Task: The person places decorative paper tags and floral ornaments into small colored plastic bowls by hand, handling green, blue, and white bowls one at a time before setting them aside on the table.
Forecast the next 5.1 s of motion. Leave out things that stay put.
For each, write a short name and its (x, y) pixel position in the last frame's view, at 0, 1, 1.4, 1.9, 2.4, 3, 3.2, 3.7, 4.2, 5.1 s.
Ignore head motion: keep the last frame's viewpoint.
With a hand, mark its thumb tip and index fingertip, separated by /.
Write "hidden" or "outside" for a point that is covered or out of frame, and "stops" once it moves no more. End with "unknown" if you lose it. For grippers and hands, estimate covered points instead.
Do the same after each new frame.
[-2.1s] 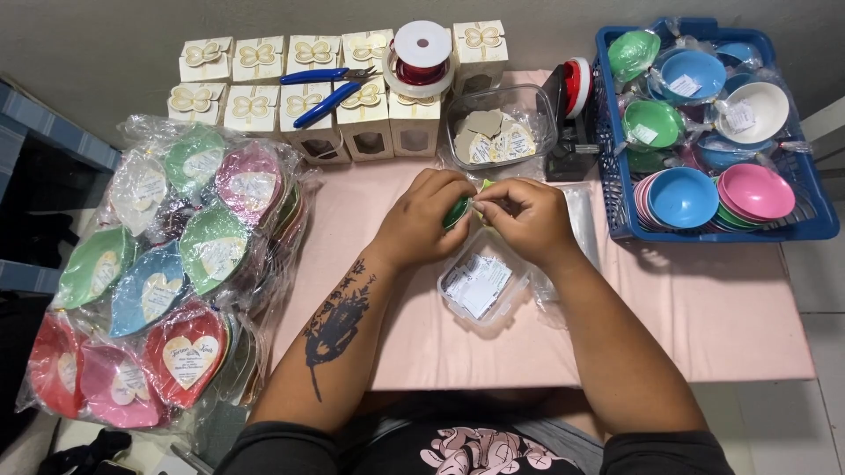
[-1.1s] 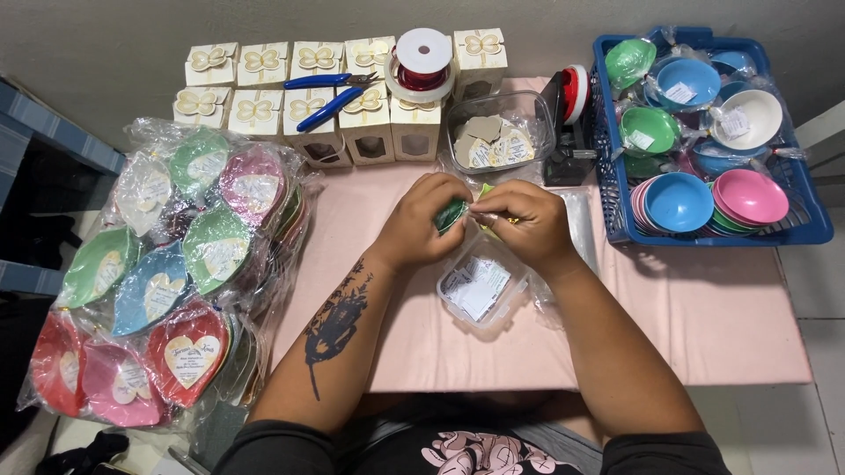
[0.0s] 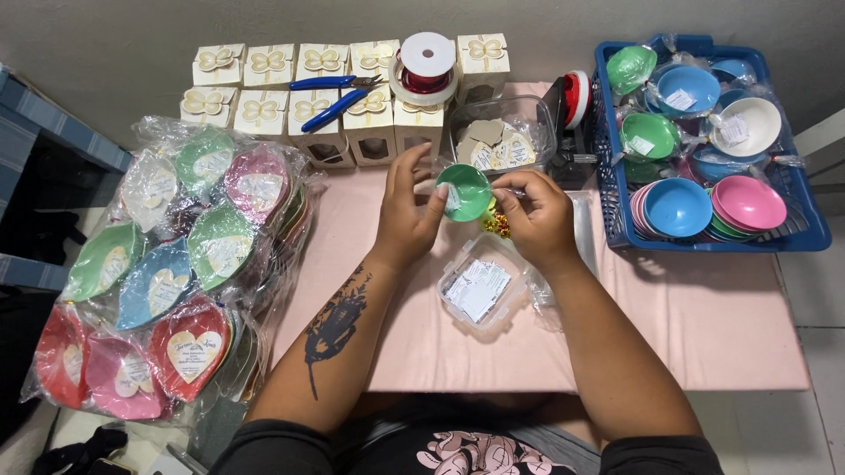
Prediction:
small green bowl in clear plastic wrap: (463, 193) (470, 190) (467, 200) (463, 192) (465, 193) (471, 199) (460, 207) (460, 226) (470, 233) (453, 224)
left hand: (441, 186)/(427, 146) (451, 200)/(469, 182) (465, 199)/(474, 174) (469, 214)/(481, 188) (475, 206)/(483, 188) (490, 217)/(479, 209) (481, 222)/(480, 176) (480, 222)/(465, 209) (485, 216)/(493, 211) (467, 198)/(468, 207)
right hand: (499, 186)/(496, 181) (504, 187)/(502, 180) (492, 196)/(489, 195) (494, 199)/(489, 195) (497, 197)/(494, 192) (499, 195)/(501, 194) (491, 206)/(489, 204) (487, 207)/(486, 202) (489, 200)/(488, 195) (511, 204)/(507, 200)

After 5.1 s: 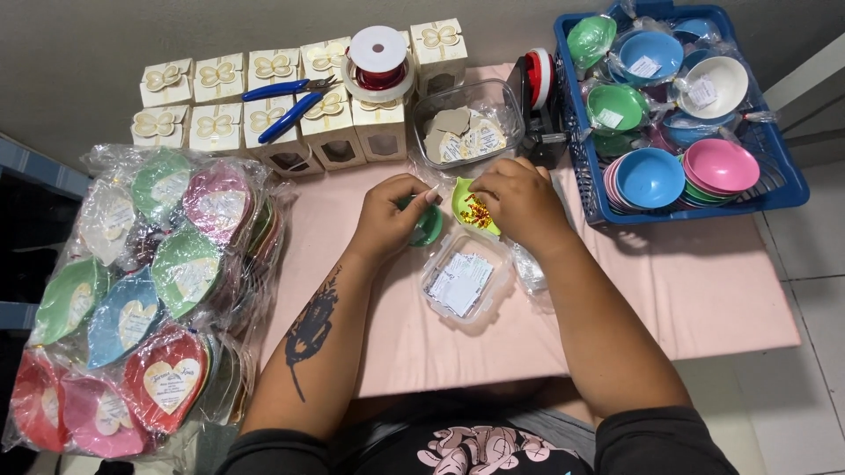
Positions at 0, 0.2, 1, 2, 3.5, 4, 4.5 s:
small green bowl in clear plastic wrap: (422, 222) (427, 226) (432, 230) (439, 230) (436, 229) (438, 230) (428, 223)
left hand: (434, 193)/(436, 202) (441, 201)/(441, 209) (447, 204)/(445, 213) (452, 204)/(456, 203) (449, 207)/(453, 211) (448, 206)/(453, 211) (436, 190)/(443, 197)
right hand: (481, 194)/(476, 191) (479, 197)/(480, 193) (472, 197)/(477, 201) (465, 187)/(459, 186) (463, 203)/(456, 194) (465, 206)/(462, 200) (462, 193)/(459, 187)

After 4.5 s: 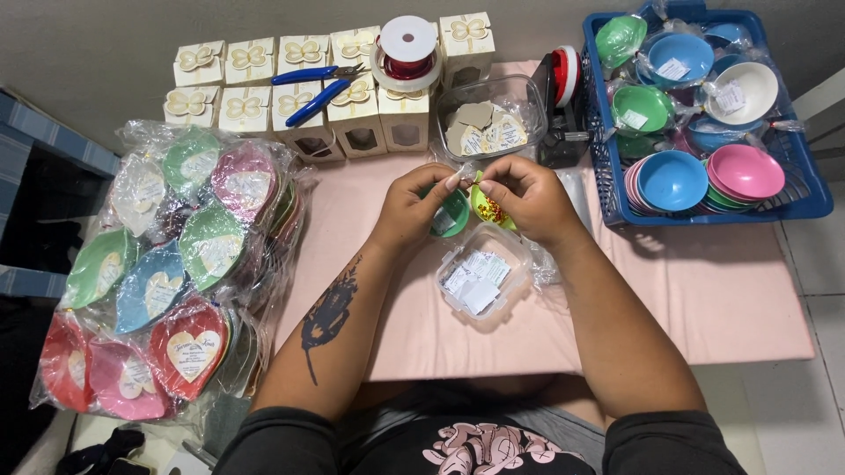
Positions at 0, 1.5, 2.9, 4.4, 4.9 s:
small green bowl in clear plastic wrap: (448, 212) (467, 215) (464, 214) (463, 221) (459, 225)
left hand: (457, 180)/(464, 187) (459, 184)/(473, 183) (465, 189)/(462, 183) (471, 193)/(471, 183) (474, 203)/(473, 194)

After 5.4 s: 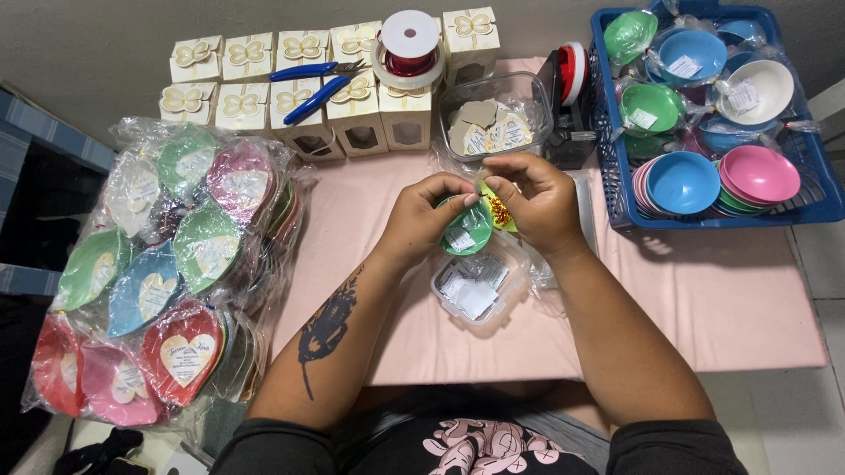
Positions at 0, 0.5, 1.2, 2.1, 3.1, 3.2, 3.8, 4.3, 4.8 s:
small green bowl in clear plastic wrap: (465, 228) (461, 223) (459, 219) hidden hidden hidden hidden (456, 210) (456, 208)
small metallic twist tie: (478, 185) (472, 187) (471, 187) (460, 181) (469, 184) stops
left hand: (478, 201)/(478, 192) (469, 196)/(466, 189) (467, 195)/(467, 186) (460, 182)/(458, 187) (466, 185)/(465, 188) stops
right hand: (488, 177)/(488, 161) (480, 184)/(480, 182) (480, 182)/(478, 183) (467, 193)/(465, 176) (470, 191)/(478, 185) (471, 194)/(478, 181) (472, 191)/(476, 194) (476, 189)/(478, 197) (474, 190)/(471, 184)

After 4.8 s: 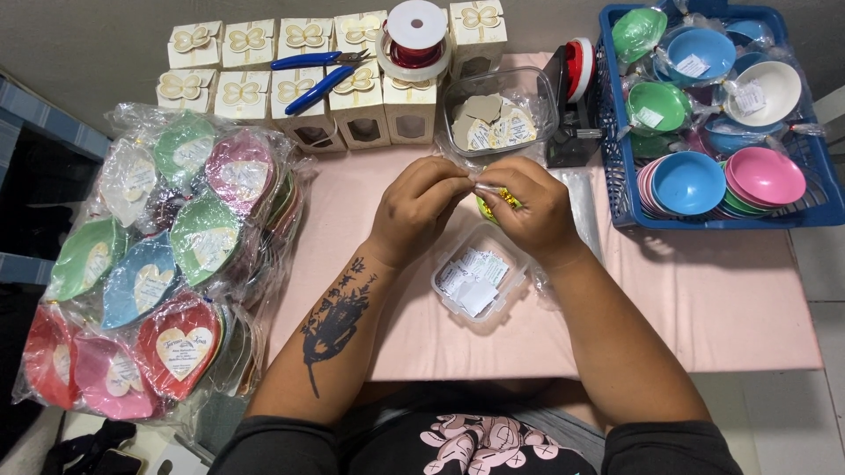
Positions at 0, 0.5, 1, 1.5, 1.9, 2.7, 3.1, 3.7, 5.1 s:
small green bowl in clear plastic wrap: (459, 203) (458, 201) (470, 189) (460, 189) (482, 165) (689, 37) (657, 63) stops
left hand: (469, 181)/(470, 183) (461, 185)/(466, 177) (458, 184)/(453, 148) (437, 168)/(444, 157) (421, 167)/(439, 149) (446, 159)/(473, 158) (451, 165)/(472, 162) (481, 194)/(488, 189) (481, 199)/(485, 209)
right hand: (479, 186)/(476, 180) (482, 184)/(479, 179) (505, 166)/(501, 170) (492, 182)/(492, 184) (519, 164)/(517, 168) (631, 112)/(712, 61) (537, 157)/(532, 141) (581, 176)/(574, 160) (583, 272)/(581, 271)

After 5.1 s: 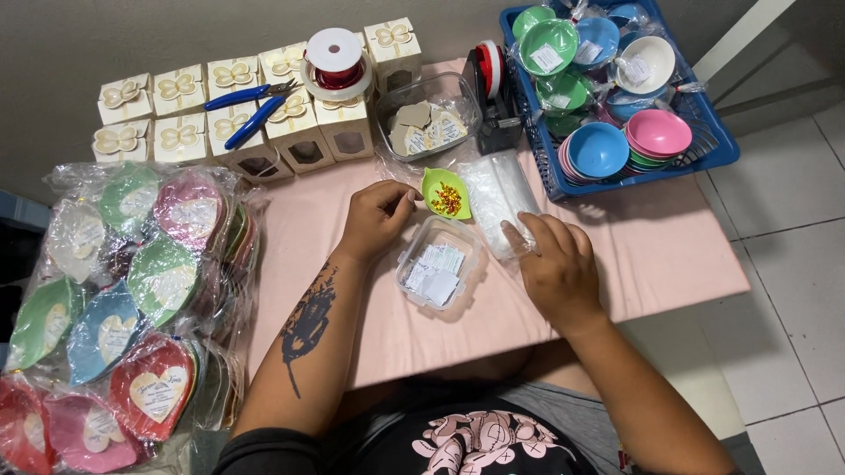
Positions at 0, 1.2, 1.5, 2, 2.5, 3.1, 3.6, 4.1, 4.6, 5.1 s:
single clear plastic bag: hidden hidden hidden hidden (514, 221) (526, 243) (578, 273) (439, 194) (407, 179) (406, 186)
left hand: (414, 191)/(420, 200) (414, 193)/(419, 201) (414, 194)/(419, 201) (416, 195)/(419, 201) (414, 196)/(419, 200) (412, 195)/(418, 199) (410, 194)/(415, 199) (360, 211)/(400, 172) (374, 170)/(380, 169) (369, 171)/(378, 172)
right hand: (516, 238)/(515, 239) (538, 256)/(538, 257) (535, 265)/(540, 257) (535, 256)/(533, 260) (527, 265)/(539, 279) (543, 275)/(543, 273) (643, 263)/(617, 266) (491, 180)/(474, 179) (430, 159)/(423, 134) (429, 160)/(423, 131)

